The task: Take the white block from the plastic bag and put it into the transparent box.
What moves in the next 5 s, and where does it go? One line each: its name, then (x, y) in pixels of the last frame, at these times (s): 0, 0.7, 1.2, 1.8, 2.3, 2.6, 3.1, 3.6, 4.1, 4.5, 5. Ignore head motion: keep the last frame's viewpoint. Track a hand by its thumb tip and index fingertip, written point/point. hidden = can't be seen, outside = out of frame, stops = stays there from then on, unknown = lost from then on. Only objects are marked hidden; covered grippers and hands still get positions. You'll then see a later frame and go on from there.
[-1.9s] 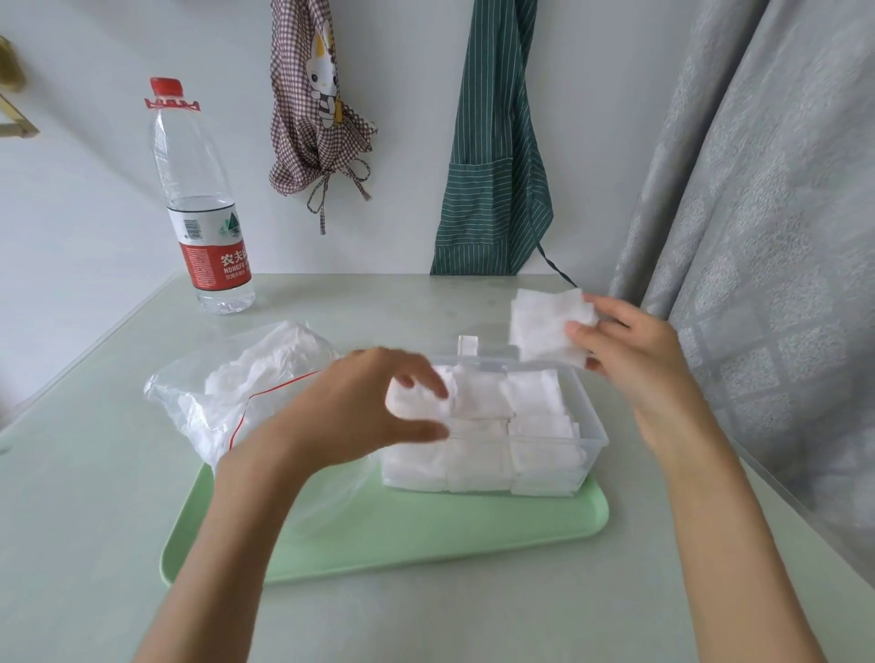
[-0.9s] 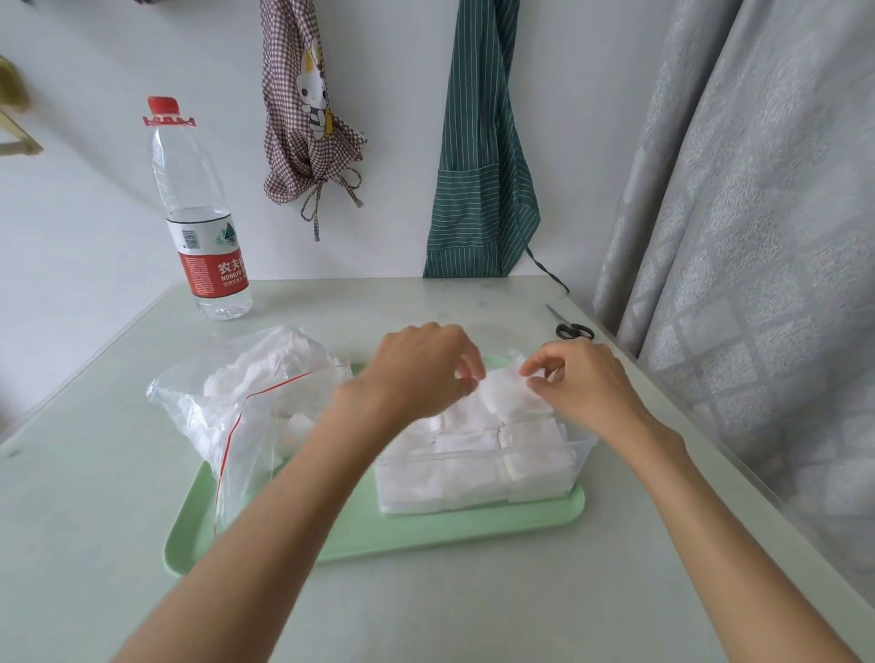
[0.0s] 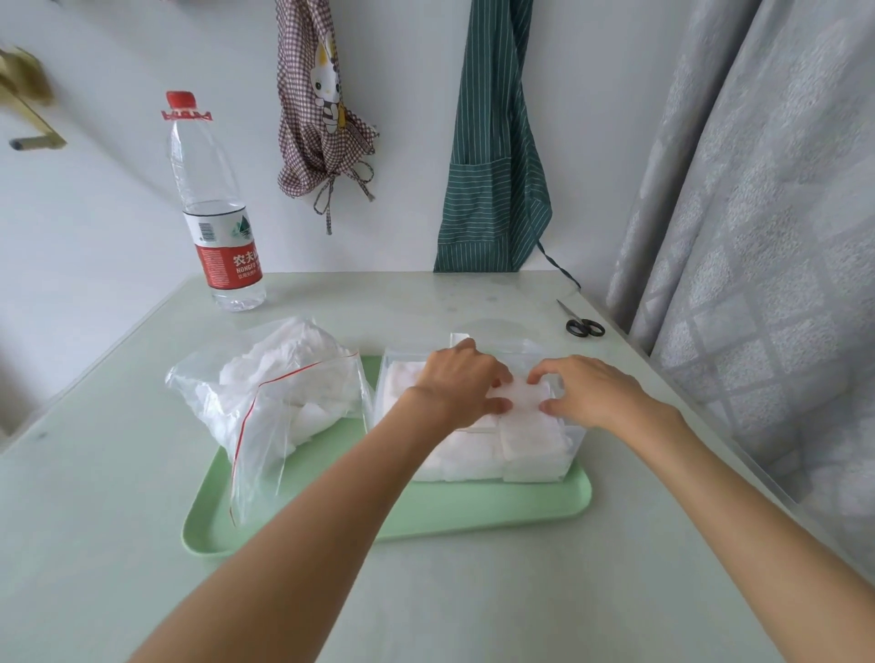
clear zip bag of white pads: (271, 396) (291, 396) (249, 385) (253, 391) (263, 423) (230, 447) (251, 420) (258, 414) (236, 418) (253, 411) (247, 413)
white square cotton pad: hidden hidden hidden hidden hidden hidden hidden hidden hidden (271, 438) (281, 417)
left hand: (515, 393)/(514, 365) (282, 350)/(255, 327) (270, 312)/(237, 283) (273, 343)/(260, 251) (256, 339)/(239, 357) (238, 329)/(226, 318) (231, 345)/(241, 369) (229, 384)/(239, 376) (225, 439)/(233, 415) (218, 446)/(224, 412) (249, 444)/(246, 404)
right hand: (536, 402)/(525, 377) (319, 380)/(295, 322) (350, 386)/(299, 379) (294, 278)/(304, 278) (296, 313)/(308, 292) (339, 361)/(326, 337) (295, 465)/(314, 398) (293, 502)/(303, 396) (224, 449)/(247, 417) (311, 480)/(305, 468) (251, 407)/(272, 396)

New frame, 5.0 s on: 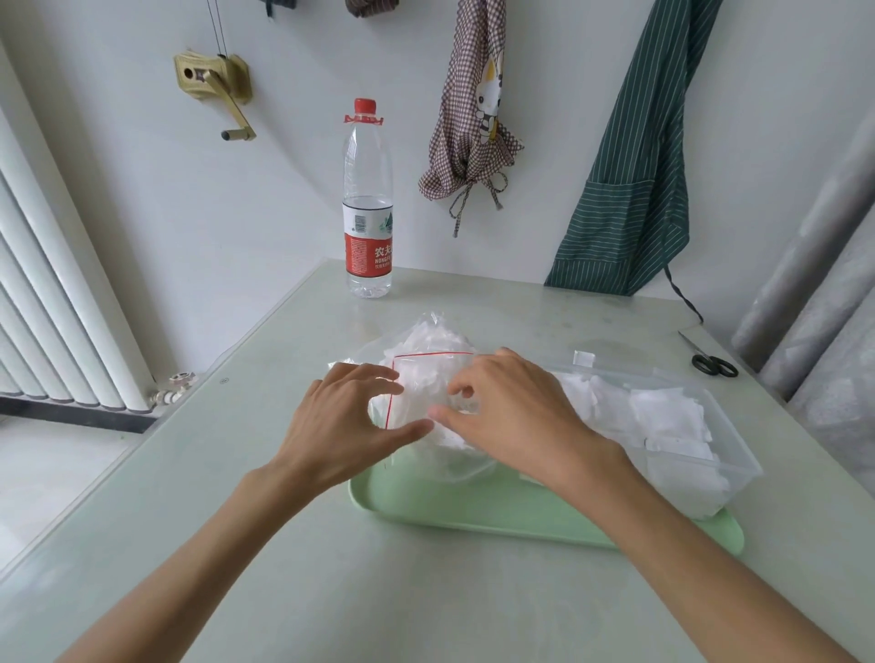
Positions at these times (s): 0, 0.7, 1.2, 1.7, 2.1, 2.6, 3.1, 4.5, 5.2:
clear zip bag of white pads: (429, 394) (433, 390) (447, 390) (447, 390) (447, 390) (447, 390) (447, 390) (438, 395) (446, 403)
white square cotton pad: (454, 403) (473, 387) (558, 344) (587, 385) (578, 397) (559, 443) (555, 443) hidden hidden
left hand: (433, 422)/(410, 385) (451, 404)/(414, 377) (566, 314)/(533, 367) (582, 370)/(578, 372) (580, 388)/(569, 375) (538, 384)/(538, 359) (543, 384)/(531, 401) (424, 421)/(436, 394) (466, 403)/(465, 364)
right hand: (434, 389)/(443, 382) (483, 368)/(477, 374) (567, 344)/(559, 349) (604, 377)/(627, 369) (581, 402)/(594, 400) (575, 434)/(555, 436) (585, 430)/(555, 426) (424, 431)/(445, 408) (488, 384)/(473, 390)

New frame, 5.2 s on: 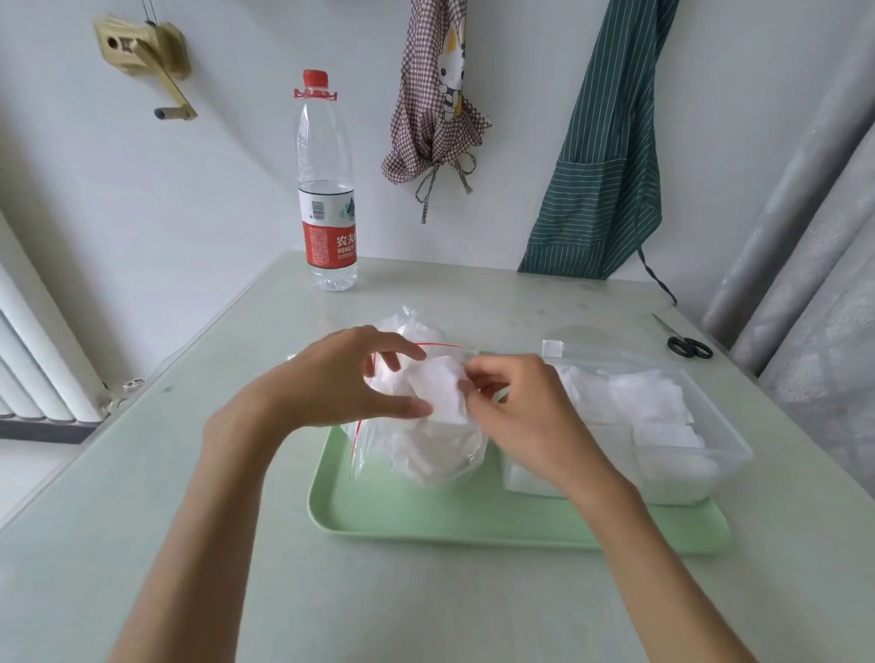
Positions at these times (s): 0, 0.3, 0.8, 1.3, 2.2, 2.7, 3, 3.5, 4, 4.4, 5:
white square cotton pad: (439, 387) (488, 354) (545, 342) (568, 402) (550, 382) (563, 414) (563, 406) (553, 428) (548, 420) stops
left hand: (434, 406)/(432, 362) (468, 345)/(456, 352) (508, 333)/(518, 337) (514, 368)/(520, 373) (526, 369)/(535, 359) (550, 389)/(567, 385) (545, 379)/(562, 353) (540, 422)/(541, 399) (506, 340)/(497, 332) (387, 435)/(354, 438) (394, 403)/(345, 386)
right hand: (457, 383)/(441, 390) (529, 320)/(491, 350) (548, 325)/(568, 330) (594, 400)/(583, 378) (558, 373)/(575, 350) (567, 410)/(591, 398) (567, 413)/(579, 405) (554, 436)/(540, 421) (549, 406)/(548, 394) (394, 436)/(407, 414) (456, 393)/(438, 384)

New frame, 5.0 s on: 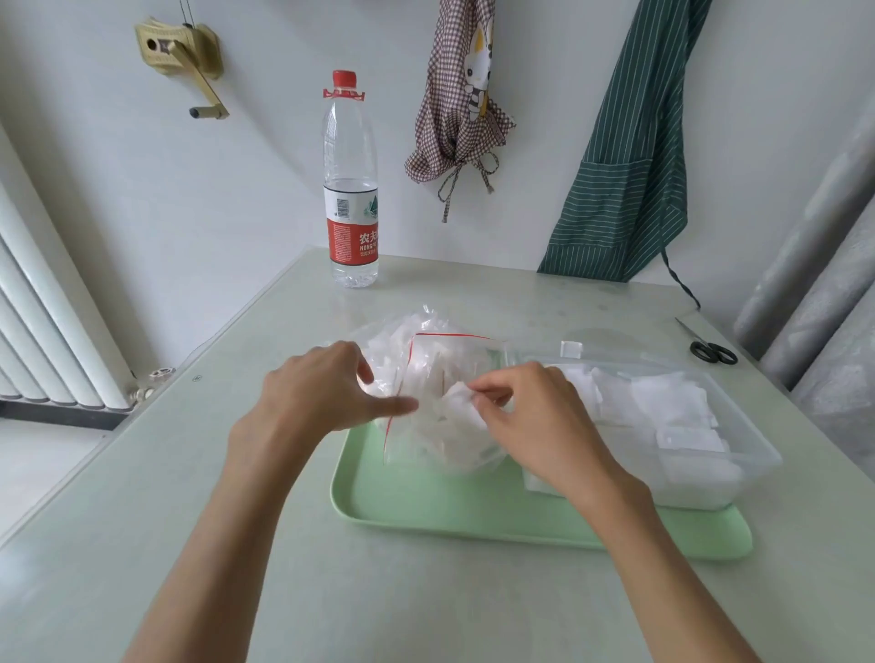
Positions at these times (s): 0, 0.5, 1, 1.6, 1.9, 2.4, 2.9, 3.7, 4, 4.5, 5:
white square cotton pad: (463, 402) (505, 347) (586, 399) (577, 428) (577, 430) (565, 446) hidden hidden hidden hidden hidden
white square cotton pad: hidden hidden hidden hidden hidden hidden hidden (473, 366) (497, 346) (489, 378) (491, 351)
left hand: (415, 398)/(367, 380) (477, 335)/(472, 338) (570, 377)/(562, 381) (553, 423)/(554, 390) (557, 416)/(553, 389) (395, 402)/(353, 390) (432, 387)/(395, 405) (405, 381)/(380, 345) (469, 317)/(470, 354) (482, 363)/(487, 327) (464, 328)/(472, 340)
right hand: (477, 389)/(459, 381) (528, 333)/(513, 322) (588, 400)/(601, 391) (578, 440)/(565, 419) (575, 441)/(559, 426) (499, 382)/(488, 382) (414, 421)/(447, 404) (482, 352)/(475, 359) (504, 339)/(497, 335) (488, 372)/(502, 347) (498, 359)/(508, 326)

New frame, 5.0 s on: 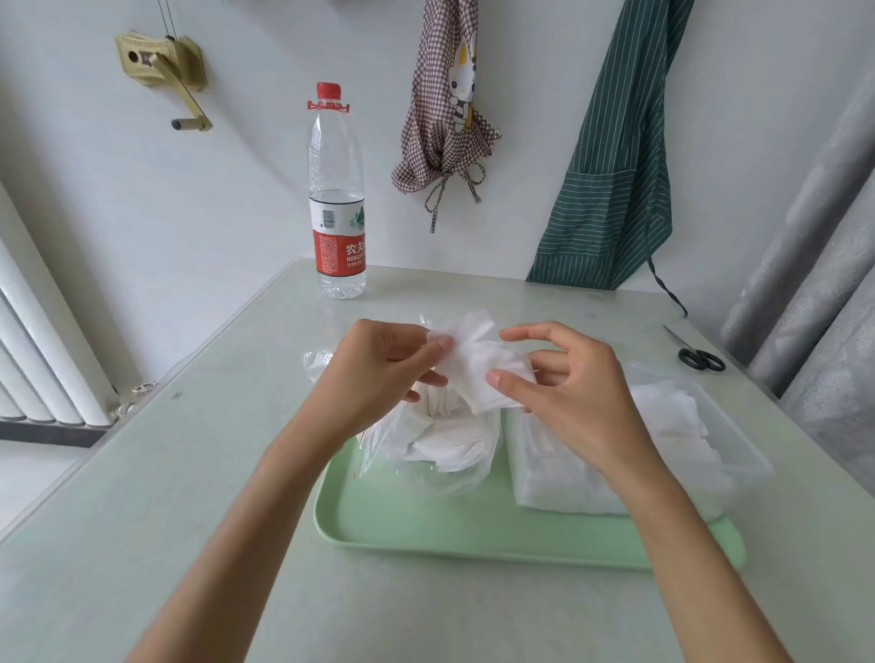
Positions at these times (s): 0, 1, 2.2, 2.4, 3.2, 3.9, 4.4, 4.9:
white square cotton pad: (479, 362) (480, 368) (487, 373) (496, 360) (505, 365) (598, 379) (560, 423) (558, 442)
left hand: (450, 339)/(459, 351) (478, 359)/(453, 311) (483, 377)/(496, 366) (473, 367)/(482, 363) (490, 337)/(505, 354) (583, 377)/(571, 398) (560, 411)/(561, 401) (555, 436)/(543, 400)
right hand: (485, 371)/(496, 337) (498, 361)/(481, 356) (496, 347)/(491, 342) (517, 338)/(518, 331) (508, 355)/(519, 330) (606, 383)/(590, 381) (567, 441)/(578, 425) (561, 466)/(547, 444)

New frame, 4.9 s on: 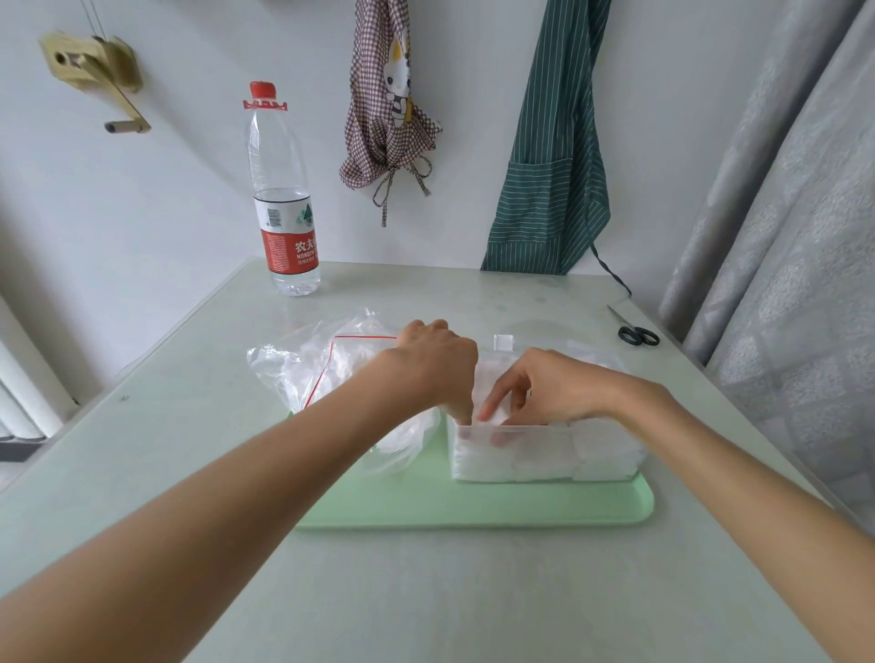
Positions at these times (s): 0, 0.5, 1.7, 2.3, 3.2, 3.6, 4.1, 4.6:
clear zip bag of white pads: (342, 376) (342, 376) (346, 389) (352, 403) stops
white square cotton pad: hidden hidden hidden (376, 360) (384, 350) (393, 354) (403, 351) (385, 335)
white square cotton pad: hidden hidden hidden hidden (425, 339) (449, 323) (420, 348) (516, 330)
left hand: (482, 412)/(474, 380) (481, 394)/(470, 380) (322, 378)/(320, 369) (325, 293)/(351, 304) (390, 351)/(399, 345) (398, 354)/(405, 353) (408, 346)/(427, 342) (381, 326)/(392, 319)
right hand: (485, 438)/(474, 420) (491, 425)/(483, 411) (381, 436)/(383, 435) (406, 346)/(391, 359) (440, 328)/(441, 321) (459, 317)/(454, 308) (426, 328)/(420, 316) (522, 332)/(507, 326)

